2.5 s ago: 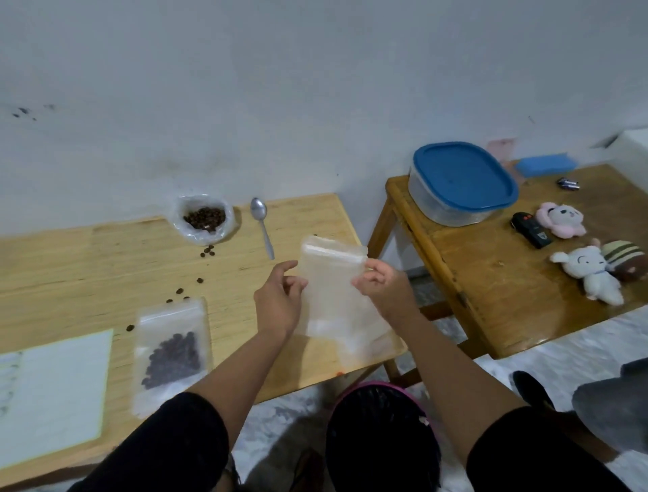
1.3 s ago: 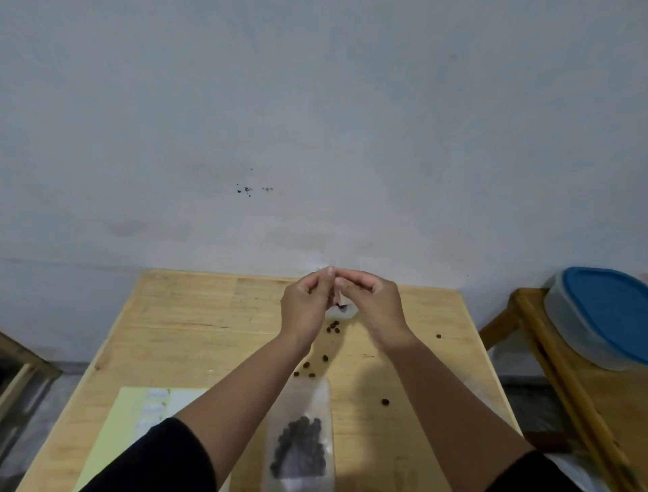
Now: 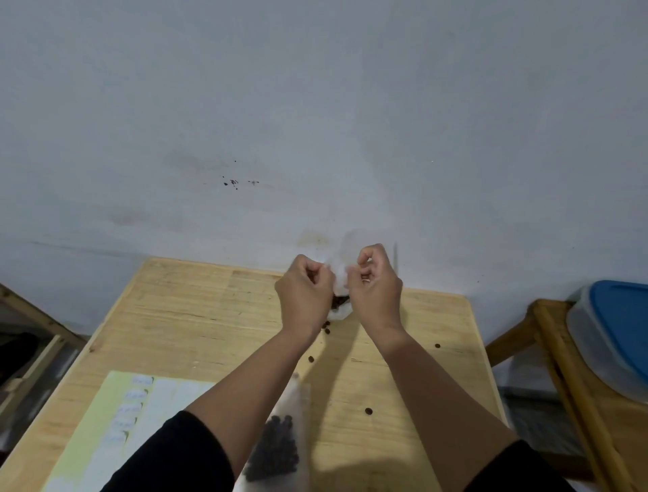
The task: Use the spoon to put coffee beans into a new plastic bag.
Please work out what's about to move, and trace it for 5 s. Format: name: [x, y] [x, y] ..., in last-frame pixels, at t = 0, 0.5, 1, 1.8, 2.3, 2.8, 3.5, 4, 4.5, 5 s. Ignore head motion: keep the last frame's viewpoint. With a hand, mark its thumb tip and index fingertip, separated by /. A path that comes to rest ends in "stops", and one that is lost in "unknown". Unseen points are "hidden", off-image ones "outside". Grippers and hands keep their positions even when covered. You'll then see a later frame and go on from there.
metal spoon: [382, 300] [382, 300] [382, 300] [381, 310] [386, 303] [363, 300] [362, 300] [353, 288] [362, 303] [356, 306]
clear zip plastic bag: [342, 282] [325, 284] [313, 295] [287, 310] [293, 298] [301, 301] [308, 299] stops
left hand: [321, 266]/[320, 276] [328, 280]/[322, 281] [329, 320]/[308, 254] [311, 322]/[280, 279] [316, 309]/[284, 272] [321, 313]/[293, 278] [329, 308]/[301, 276] stops
right hand: [352, 268]/[358, 267] [338, 269]/[326, 260] [322, 285]/[306, 275] [382, 335]/[387, 327] [401, 311]/[398, 310] [363, 293]/[360, 300] [380, 300]/[369, 294] [386, 281]/[369, 279] [379, 296]/[368, 297] [377, 300]/[364, 300]

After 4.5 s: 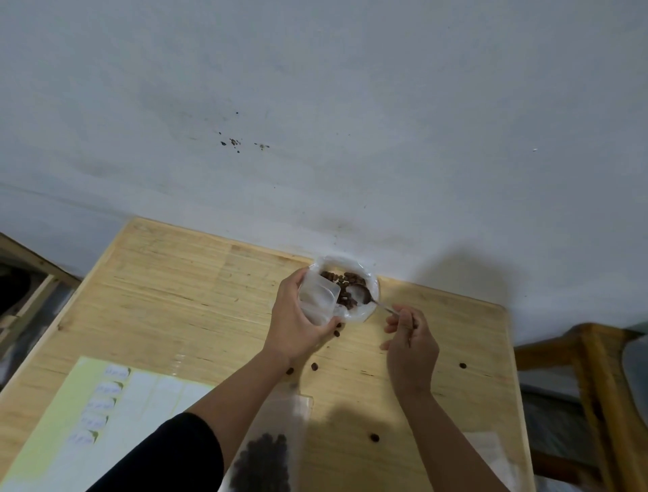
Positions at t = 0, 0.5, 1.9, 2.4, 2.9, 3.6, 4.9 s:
metal spoon: [381, 305] [373, 305] [355, 312] [387, 294] [377, 310] [412, 323] hidden
clear zip plastic bag: [318, 299] [322, 297] [324, 300] [326, 295] [325, 297] [316, 318] [259, 424]
left hand: [344, 315]/[308, 267] [343, 316]/[312, 266] [348, 317]/[315, 266] [347, 317]/[315, 265] [349, 319]/[315, 265] [356, 343]/[314, 282] [243, 348]/[232, 351]
right hand: [407, 310]/[392, 307] [403, 312]/[387, 308] [377, 316]/[367, 312] [425, 307]/[406, 300] [416, 325]/[400, 313] [413, 348]/[409, 350] [299, 399]/[301, 370]

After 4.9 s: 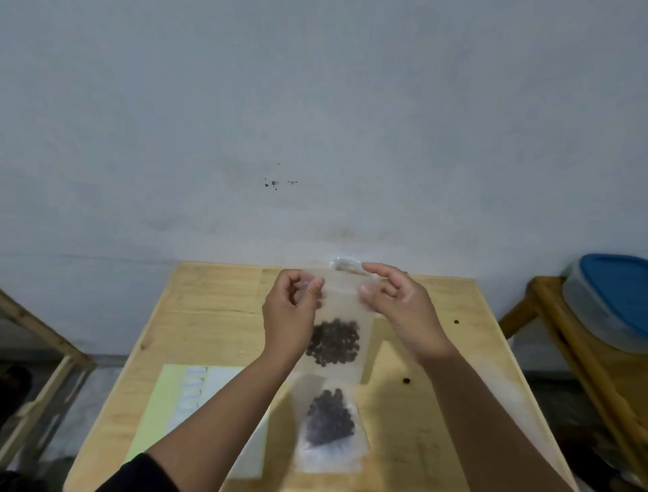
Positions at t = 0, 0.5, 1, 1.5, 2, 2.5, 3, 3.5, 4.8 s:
clear zip plastic bag: [335, 327] [342, 343] [339, 358] [327, 369] [332, 413] [331, 412] [337, 416] [324, 416] [324, 416]
clear zip plastic bag: [508, 410] [508, 410] [508, 410] [508, 410] [508, 410] [508, 410] [508, 410] [479, 412] [414, 310]
left hand: [319, 279]/[314, 279] [313, 314]/[318, 311] [330, 321]/[328, 317] [307, 329]/[306, 319] [309, 404]/[308, 386] [308, 399]/[307, 381] [336, 380]/[340, 367] [467, 411]/[449, 385] [468, 328]/[449, 297]
right hand: [361, 286]/[358, 269] [357, 316]/[355, 308] [336, 323]/[335, 317] [331, 362]/[329, 356] [338, 398]/[338, 396] [338, 397]/[339, 392] [378, 389]/[381, 378] [519, 428]/[520, 414] [444, 300]/[440, 289]

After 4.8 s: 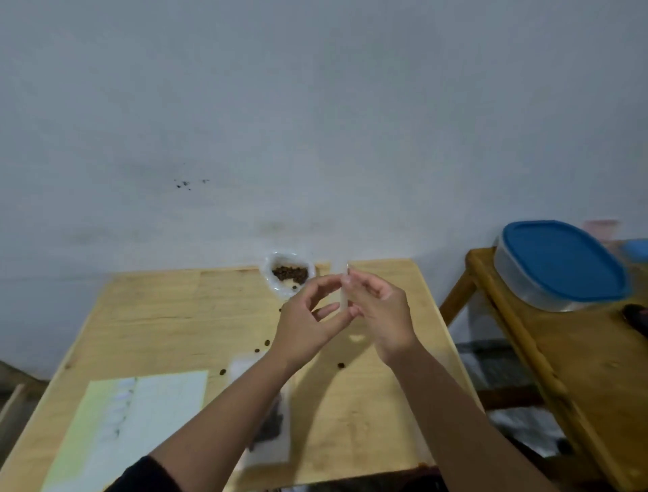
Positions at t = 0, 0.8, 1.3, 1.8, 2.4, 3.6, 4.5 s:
metal spoon: [345, 284] [345, 284] [345, 284] [345, 284] [344, 288] [322, 282] [318, 267]
clear zip plastic bag: [345, 295] [268, 264] [278, 267] [276, 261] [251, 280] [263, 285] [275, 282]
left hand: [359, 307]/[347, 279] [260, 253]/[263, 244] [271, 249]/[275, 244] [299, 292]/[263, 222] [272, 285]/[245, 253] [284, 287]/[255, 262] [293, 287]/[264, 257]
right hand: [343, 282]/[344, 272] [277, 255]/[279, 261] [285, 251]/[275, 248] [293, 248]/[272, 246] [338, 290]/[341, 285] [313, 268]/[309, 276] [333, 251]/[318, 252]

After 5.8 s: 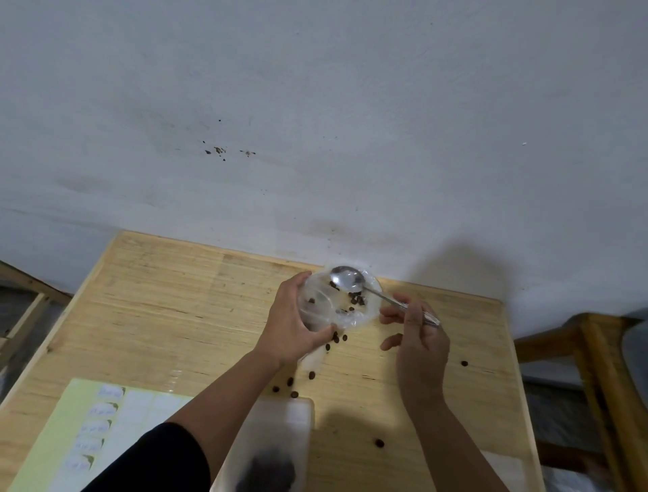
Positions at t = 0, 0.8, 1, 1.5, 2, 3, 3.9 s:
metal spoon: [383, 295] [381, 298] [374, 300] [423, 325] [417, 336] hidden [418, 328]
clear zip plastic bag: [317, 308] [318, 305] [318, 304] [314, 309] [328, 327] outside outside
left hand: [340, 327]/[310, 271] [337, 322]/[311, 268] [340, 321]/[311, 266] [338, 329]/[303, 270] [357, 349]/[309, 282] [208, 417]/[161, 388] [205, 480]/[217, 480]
right hand: [413, 303]/[392, 296] [412, 305]/[394, 297] [406, 303]/[384, 297] [426, 353]/[425, 343] [419, 346]/[416, 350] [291, 475]/[317, 448] outside

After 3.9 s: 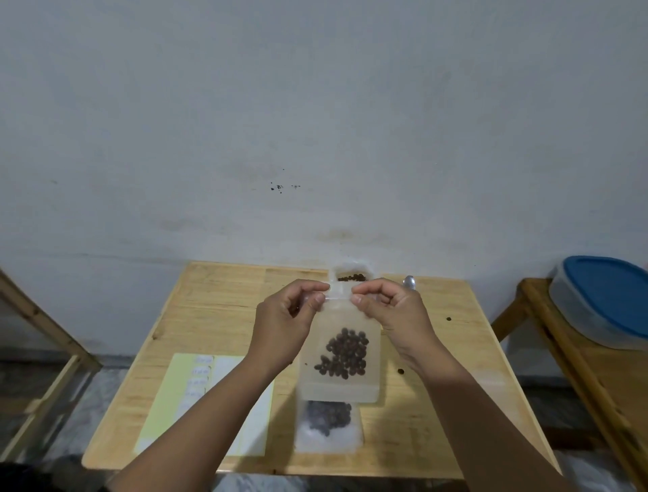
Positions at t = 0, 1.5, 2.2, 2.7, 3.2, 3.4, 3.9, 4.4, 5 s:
clear zip plastic bag: [341, 345] [333, 400] [327, 393] stops
clear zip plastic bag: [499, 401] [499, 401] [499, 401] [466, 419] [462, 395] [440, 354] [368, 276] [350, 267] [363, 268]
left hand: [322, 294]/[329, 288] [319, 372]/[315, 349] [440, 370]/[436, 344] [472, 404]/[454, 382] [463, 357]/[458, 328] [445, 321]/[446, 304] [372, 262]/[360, 244] [345, 252]/[347, 243] [361, 249]/[362, 244]
right hand: [351, 297]/[353, 292] [349, 373]/[353, 355] [470, 385]/[474, 376] [487, 437]/[503, 414] [497, 378]/[513, 353] [483, 328]/[482, 324] [385, 261]/[382, 262] [353, 250]/[347, 250] [369, 251]/[372, 250]

